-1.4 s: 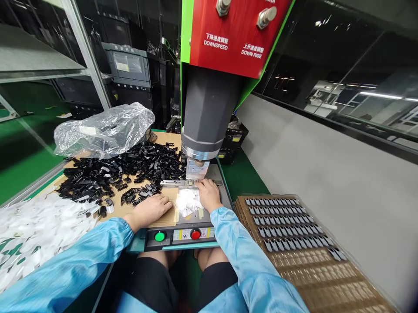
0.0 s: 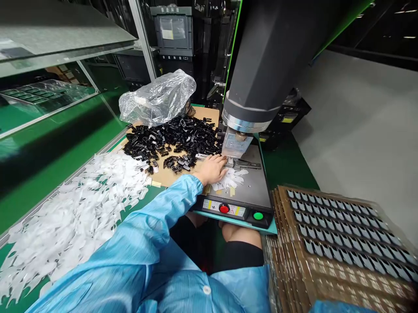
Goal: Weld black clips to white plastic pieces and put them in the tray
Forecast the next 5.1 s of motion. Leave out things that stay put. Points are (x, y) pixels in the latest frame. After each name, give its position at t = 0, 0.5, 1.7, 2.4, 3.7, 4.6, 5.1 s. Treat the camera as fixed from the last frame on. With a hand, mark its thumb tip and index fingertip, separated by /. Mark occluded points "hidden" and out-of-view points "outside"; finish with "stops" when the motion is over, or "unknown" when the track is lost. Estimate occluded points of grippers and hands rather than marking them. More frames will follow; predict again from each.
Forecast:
black plastic clip: hidden hidden (194, 175) (213, 170) hidden hidden hidden
left hand: (228, 169)/(228, 160) (197, 170)/(197, 159) (179, 171)/(180, 167) (181, 175)/(182, 170) (224, 166)/(227, 163) (193, 200)/(202, 183) (194, 198)/(201, 180)

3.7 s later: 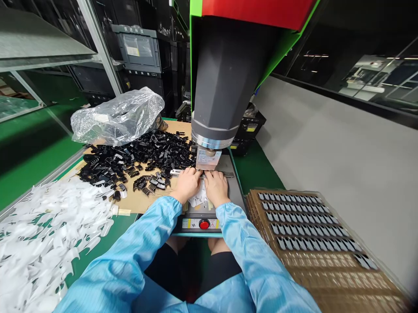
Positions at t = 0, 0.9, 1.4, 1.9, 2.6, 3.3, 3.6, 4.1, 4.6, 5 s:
black plastic clip: hidden hidden hidden hidden (206, 172) (207, 223) (208, 225) (214, 228) (213, 231) (208, 247)
black plastic clip: hidden hidden hidden hidden (198, 171) (200, 223) (201, 225) (200, 228) (200, 230) (204, 243)
left hand: (199, 179)/(201, 175) (169, 221)/(177, 200) (169, 219)/(176, 198) (183, 192)/(182, 178) (203, 173)/(204, 167) (203, 231)/(201, 220) (204, 234)/(201, 223) (200, 228)/(203, 222) (200, 229)/(205, 222) (204, 242)/(202, 237)

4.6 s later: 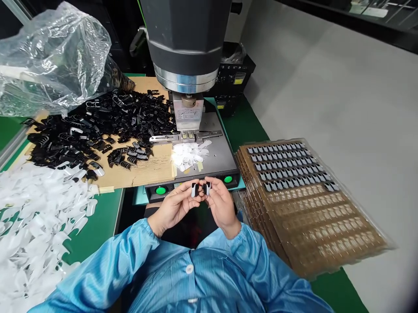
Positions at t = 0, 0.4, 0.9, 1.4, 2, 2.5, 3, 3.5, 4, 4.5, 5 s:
black plastic clip: (208, 188) (209, 203) (293, 198) (316, 194) (334, 191) (328, 192) hidden hidden hidden (335, 191) (335, 191)
black plastic clip: (194, 190) (203, 200) (285, 193) hidden hidden (323, 194) hidden hidden hidden (328, 192) (328, 192)
left hand: (194, 189)/(199, 181) (199, 199)/(198, 195) (205, 220)/(204, 214) (197, 226)/(197, 217) (194, 223)/(194, 217) (197, 223)/(197, 217) (197, 221)/(197, 214) (197, 220)/(198, 214) (200, 203)/(203, 200) (191, 183)/(193, 180) (192, 167)/(194, 156)
right hand: (210, 188)/(207, 179) (200, 205)/(203, 193) (278, 198)/(277, 189) (332, 196)/(335, 193) (325, 197)/(330, 191) (321, 195)/(324, 190) (322, 193)/(324, 189) (321, 194)/(324, 189) (291, 165)/(291, 159) (213, 148)/(208, 142) (207, 154)/(202, 153)

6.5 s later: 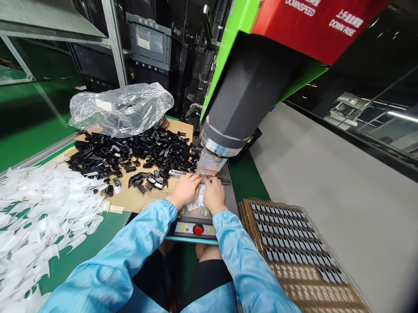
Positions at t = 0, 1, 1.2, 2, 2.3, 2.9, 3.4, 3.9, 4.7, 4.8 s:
black plastic clip: hidden (160, 182) (162, 185) (207, 178) hidden hidden hidden hidden (205, 177) (205, 177)
black plastic clip: hidden (145, 187) (148, 191) (199, 177) hidden hidden hidden hidden (200, 175) (200, 175)
left hand: (200, 184)/(203, 179) (140, 192)/(145, 189) (146, 195)/(146, 192) (195, 179)/(196, 177) (200, 179)/(199, 178) (197, 183)/(200, 180) (198, 183)/(204, 176) (201, 184)/(205, 175) (163, 223)/(174, 201) (163, 223)/(174, 201)
right hand: (206, 186)/(203, 176) (169, 185)/(160, 181) (167, 187)/(162, 183) (210, 182)/(208, 177) (206, 183)/(204, 176) (206, 187)/(204, 176) (206, 186)/(205, 176) (204, 188)/(205, 176) (231, 231)/(228, 211) (231, 231)/(228, 210)

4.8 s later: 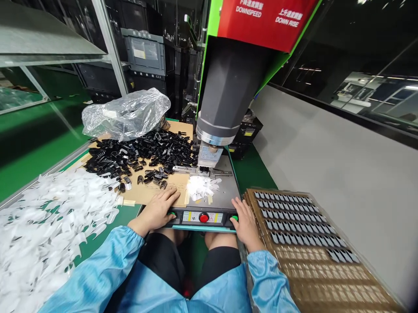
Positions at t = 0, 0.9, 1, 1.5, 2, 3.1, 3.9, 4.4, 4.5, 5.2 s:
black plastic clip: (208, 170) (208, 170) (208, 170) (208, 170) (208, 170) (203, 226) (206, 237) (211, 240) stops
black plastic clip: (203, 170) (203, 170) (203, 170) (203, 170) (203, 170) (196, 224) (199, 236) (196, 237) (196, 237) (198, 240)
left hand: (171, 214)/(180, 194) (171, 216)/(180, 194) (172, 216)/(180, 194) (177, 214)/(180, 194) (194, 180)/(194, 172) (197, 231)/(195, 221) (201, 245)/(199, 235) (197, 235)/(200, 230) stops
right hand: (236, 218)/(231, 199) (227, 217)/(230, 198) (227, 216)/(230, 198) (226, 213)/(230, 199) (210, 178)/(213, 170) (202, 231)/(204, 219) (204, 243)/(207, 230) (214, 239)/(213, 227) (214, 240)/(212, 228) (212, 246)/(212, 232)

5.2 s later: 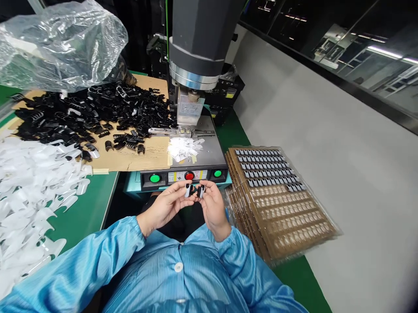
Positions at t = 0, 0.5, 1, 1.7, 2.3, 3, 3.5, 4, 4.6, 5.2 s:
black plastic clip: (201, 190) (198, 201) (285, 185) (290, 192) (286, 191) (288, 188) stops
black plastic clip: (189, 190) (193, 197) hidden hidden (282, 192) (284, 189) stops
white plastic piece: hidden hidden hidden hidden hidden hidden (205, 142) (210, 140) (210, 139) (190, 130)
white plastic piece: hidden hidden hidden hidden hidden hidden hidden (172, 140) (174, 140) (184, 129)
left hand: (187, 188)/(191, 182) (190, 198)/(187, 195) (188, 194)/(188, 195) (189, 196)/(189, 197) (192, 198)/(191, 200) (191, 170)/(189, 169) (166, 142)/(168, 140) (168, 145)/(171, 144) (173, 146)/(175, 143) (180, 133)/(184, 134)
right hand: (202, 194)/(201, 183) (191, 201)/(192, 192) (282, 185)/(283, 180) (288, 193)/(291, 191) (283, 193)/(285, 188) (224, 155)/(220, 149) (206, 143)/(203, 142) (209, 141)/(209, 142) (209, 139)/(207, 140) (192, 132)/(189, 130)

